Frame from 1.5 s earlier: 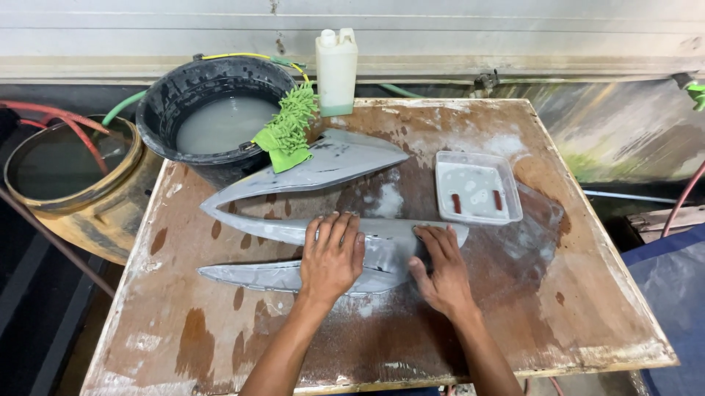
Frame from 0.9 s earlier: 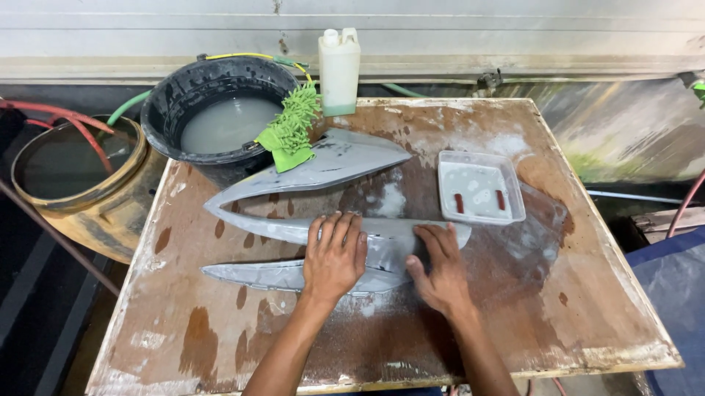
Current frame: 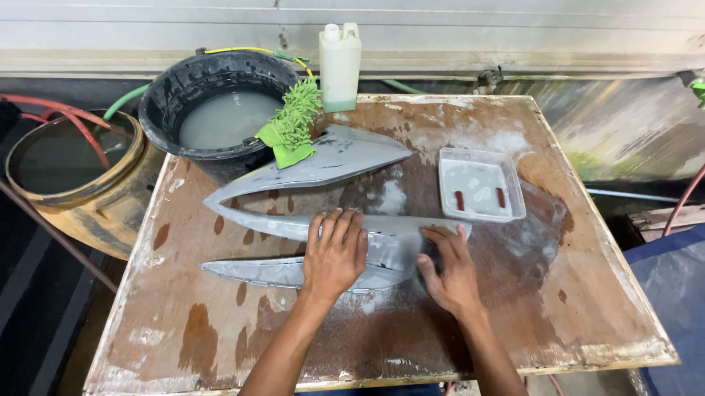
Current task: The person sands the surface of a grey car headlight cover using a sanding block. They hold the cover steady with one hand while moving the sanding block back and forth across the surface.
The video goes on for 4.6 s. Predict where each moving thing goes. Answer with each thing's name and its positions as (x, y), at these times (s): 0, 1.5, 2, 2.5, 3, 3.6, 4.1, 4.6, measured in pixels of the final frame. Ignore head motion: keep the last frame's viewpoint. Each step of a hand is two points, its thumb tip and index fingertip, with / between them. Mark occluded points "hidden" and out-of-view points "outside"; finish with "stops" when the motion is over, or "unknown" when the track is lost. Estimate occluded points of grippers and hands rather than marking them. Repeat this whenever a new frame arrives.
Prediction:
right hand: (419, 255)/(423, 233) (382, 256)/(390, 226) (373, 263)/(381, 231) (364, 264)/(377, 229) (396, 259)/(408, 232) (392, 261)/(406, 230) (414, 262)/(427, 233) (410, 255)/(421, 232)

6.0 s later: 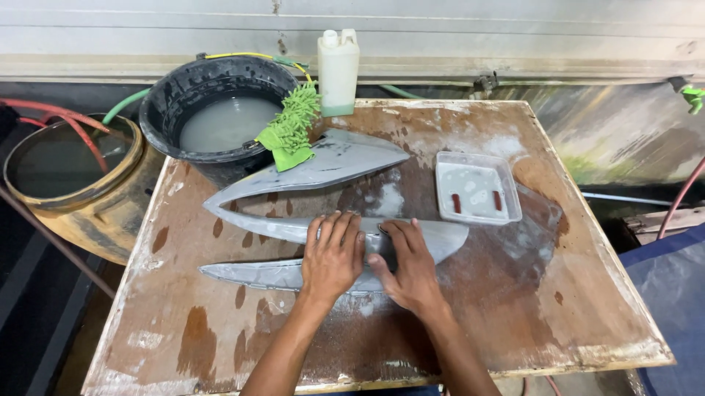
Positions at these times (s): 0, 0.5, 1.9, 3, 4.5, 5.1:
right hand: (367, 257)/(381, 227) (365, 259)/(379, 227) (423, 259)/(436, 236) (377, 266)/(391, 230) (428, 255)/(439, 232) (423, 256)/(435, 230)

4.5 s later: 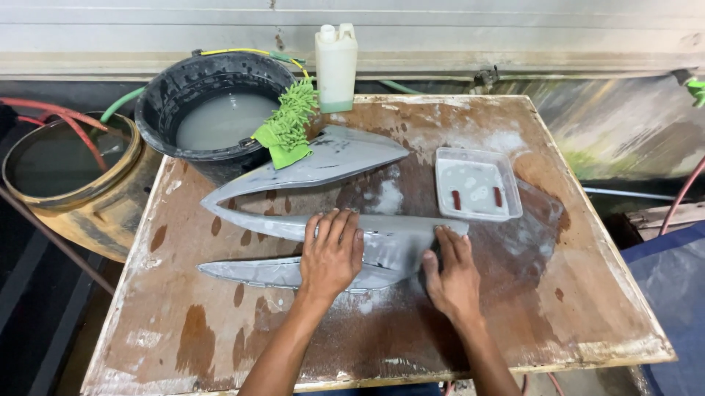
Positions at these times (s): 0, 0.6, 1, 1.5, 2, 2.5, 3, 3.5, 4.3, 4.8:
right hand: (427, 254)/(438, 231) (422, 255)/(434, 229) (381, 259)/(390, 228) (363, 261)/(375, 226) (410, 254)/(421, 230) (398, 255)/(406, 228) (421, 254)/(424, 231) (406, 250)/(409, 226) (425, 247)/(430, 227) (425, 252)/(431, 229)

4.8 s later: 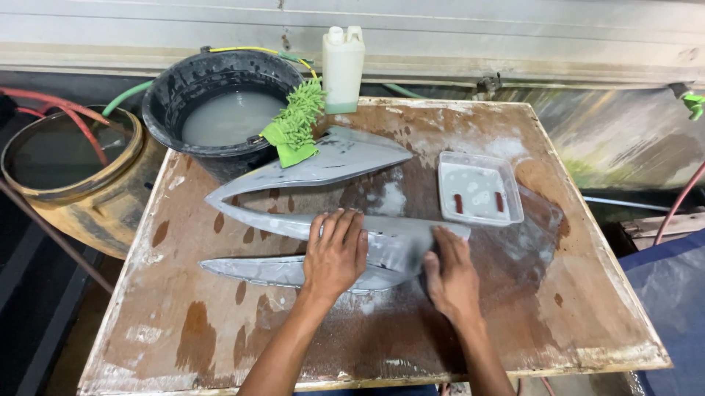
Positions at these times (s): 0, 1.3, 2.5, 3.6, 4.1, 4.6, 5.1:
small grey sanding block: hidden (445, 230) (444, 232) (419, 228) stops
right hand: (426, 254)/(431, 231) (432, 252)/(439, 232) (427, 255)/(438, 233) (398, 251)/(411, 230) (407, 251)/(423, 230) (408, 260)/(423, 229) (405, 260)/(425, 238)

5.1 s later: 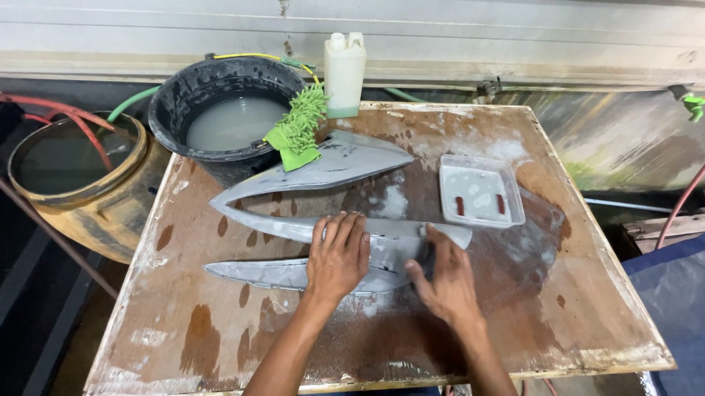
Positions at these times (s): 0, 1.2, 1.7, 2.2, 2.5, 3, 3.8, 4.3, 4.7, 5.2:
right hand: (407, 263)/(426, 241) (417, 264)/(424, 235) (413, 260)/(421, 230) (396, 269)/(407, 230) (400, 269)/(420, 230) (414, 261)/(431, 233) (361, 269)/(381, 228) (366, 270)/(388, 229) (427, 271)/(443, 236) (420, 273)/(432, 239)

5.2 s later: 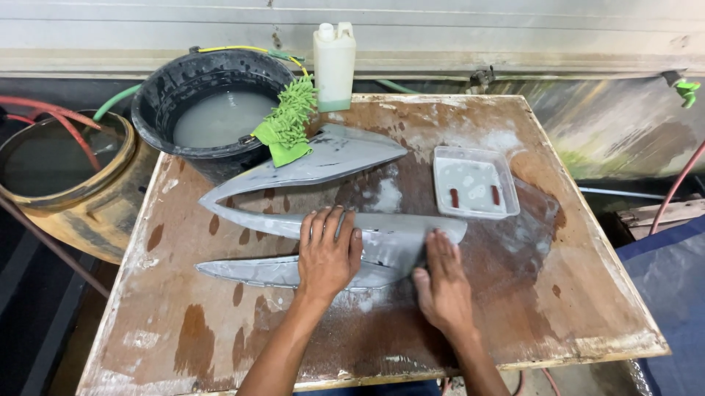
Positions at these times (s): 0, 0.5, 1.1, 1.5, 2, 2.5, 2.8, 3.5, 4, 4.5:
right hand: (418, 269)/(430, 234) (398, 272)/(412, 233) (402, 264)/(418, 229) (369, 266)/(388, 226) (377, 263)/(395, 225) (406, 260)/(420, 230) (391, 261)/(401, 228) (415, 260)/(424, 229) (400, 263)/(408, 231) (374, 261)/(377, 225)

